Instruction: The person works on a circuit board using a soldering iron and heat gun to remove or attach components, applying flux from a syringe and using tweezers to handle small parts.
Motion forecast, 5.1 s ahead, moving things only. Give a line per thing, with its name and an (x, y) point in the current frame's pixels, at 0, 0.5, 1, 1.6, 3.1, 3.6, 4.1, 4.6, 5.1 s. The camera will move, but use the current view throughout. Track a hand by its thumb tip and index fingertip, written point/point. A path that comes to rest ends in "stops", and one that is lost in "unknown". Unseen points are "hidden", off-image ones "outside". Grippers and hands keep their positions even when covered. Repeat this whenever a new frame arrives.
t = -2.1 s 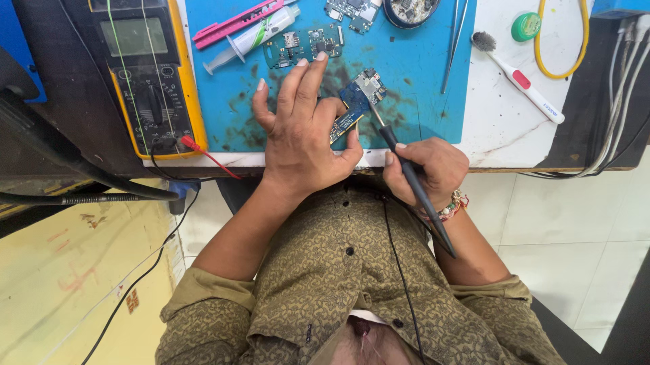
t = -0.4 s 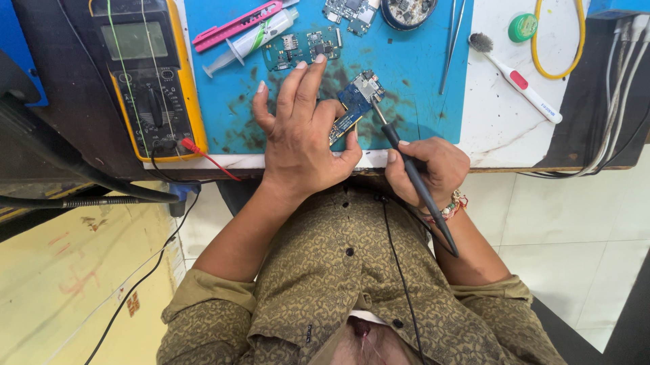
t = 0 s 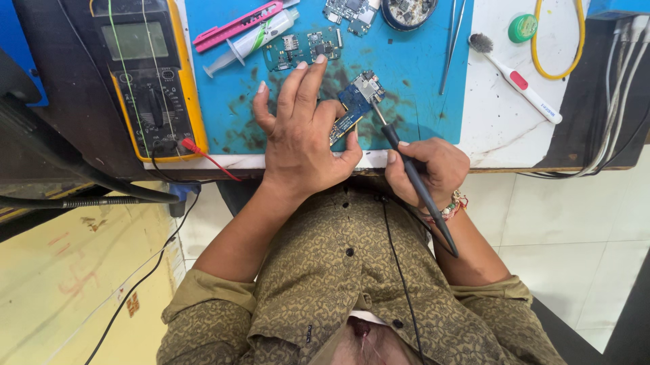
black soldering iron: (411, 172) (412, 173) (426, 166) (567, 159) hidden hidden hidden hidden hidden
black and yellow heat gun: (25, 125) (25, 125) (25, 125) (25, 125) (25, 125) (0, 105) outside outside (328, 119)
left hand: (354, 133)/(336, 119) (354, 134)/(336, 118) (353, 134)/(335, 118) (350, 131)/(336, 112) (69, 219)/(23, 222) (67, 171)/(72, 166) (61, 162)/(48, 153) (73, 197)/(24, 185) (320, 261)/(312, 248)
right hand: (394, 149)/(407, 148) (395, 149)/(407, 149) (414, 150)/(425, 146) (558, 120)/(569, 109) unknown

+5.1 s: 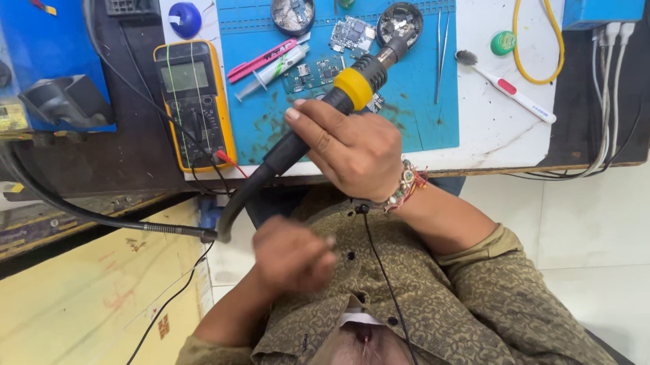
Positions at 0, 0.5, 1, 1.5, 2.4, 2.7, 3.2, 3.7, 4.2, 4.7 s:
black and yellow heat gun: (330, 109) (263, 121) (313, 36) (310, 45) (319, 51) stops
metal tweezers: (441, 57) (441, 57) (458, 85) (438, 111) (418, 126) (420, 130) (417, 130) stops
left hand: (327, 238)/(319, 222) (219, 140)/(219, 119) outside/(315, 6) outside/(314, 4) outside/(326, 13) outside/(328, 13) (327, 2)/(329, 18) (328, 4)/(328, 18) (329, 5)/(331, 24) (329, 2)/(331, 16)
right hand: (306, 140)/(289, 111) (397, 108)/(416, 95) (472, 90)/(473, 93) (426, 104)/(435, 96) (408, 121)/(412, 109) (408, 123)/(412, 115) (404, 121)/(409, 113) stops

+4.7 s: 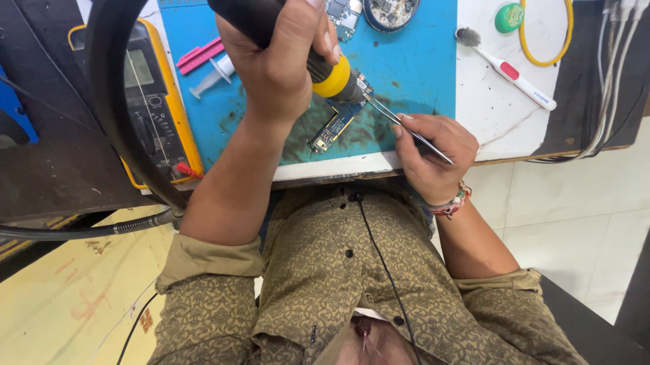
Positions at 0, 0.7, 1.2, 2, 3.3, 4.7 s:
left hand: outside/(315, 14) outside/(315, 13) (309, 1)/(314, 16) (308, 2)/(314, 23) (308, 9)/(318, 21) (320, 10)/(324, 27)

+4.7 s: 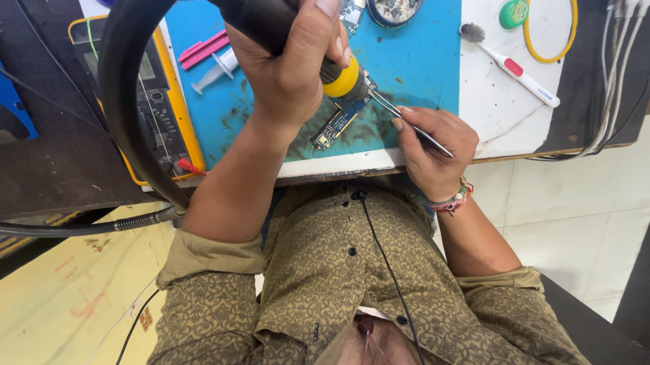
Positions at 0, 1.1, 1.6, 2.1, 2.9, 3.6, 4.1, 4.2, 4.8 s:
black and yellow heat gun: (314, 56) (316, 57) (313, 53) (321, 60) (321, 62) (294, 57) (277, 67) (259, 103) outside
metal tweezers: (411, 125) (412, 123) (412, 125) (414, 124) (415, 126) (440, 114) (463, 113) (461, 113) (449, 116)
left hand: (325, 2)/(329, 19) (330, 4)/(337, 17) (323, 0)/(326, 19) (335, 4)/(338, 19) (341, 6)/(335, 32) outside/(292, 23) (209, 42)/(236, 41) (153, 110)/(205, 80) outside
right hand: (400, 119)/(405, 110) (400, 118)/(406, 110) (401, 119)/(406, 111) (401, 120)/(407, 111) (404, 120)/(409, 115) (431, 107)/(437, 102) (454, 109)/(465, 99) (453, 110)/(464, 100) (440, 110)/(449, 102)

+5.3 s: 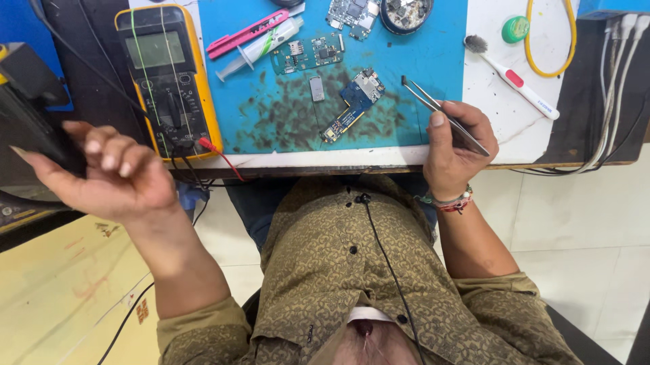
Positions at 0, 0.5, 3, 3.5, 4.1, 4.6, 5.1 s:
metal tweezers: (447, 118) (422, 127) (450, 78) stops
green soldering iron: hidden hidden hidden hidden (576, 102) (423, 160) (420, 160)
left hand: (26, 163)/(76, 141) (339, 140)/(328, 125) (343, 136)/(341, 108) (348, 137)/(343, 110) (348, 136)/(340, 114) (350, 133)/(344, 117) (349, 133)/(344, 117)
right hand: (438, 114)/(447, 106) (413, 119)/(419, 115) outside unknown

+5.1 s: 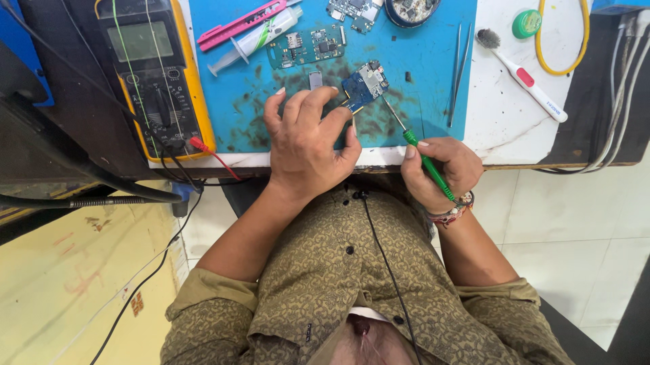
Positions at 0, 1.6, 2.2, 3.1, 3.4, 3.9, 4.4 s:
green soldering iron: (424, 159) (471, 40) (462, 45) (465, 56) (467, 55) (467, 56) (475, 55)
right hand: (412, 143)/(426, 146) (451, 25)/(457, 23) (446, 35)/(451, 28) (456, 41)/(459, 36) (457, 39)/(461, 35) (457, 39)/(460, 36) (471, 42)/(474, 42)

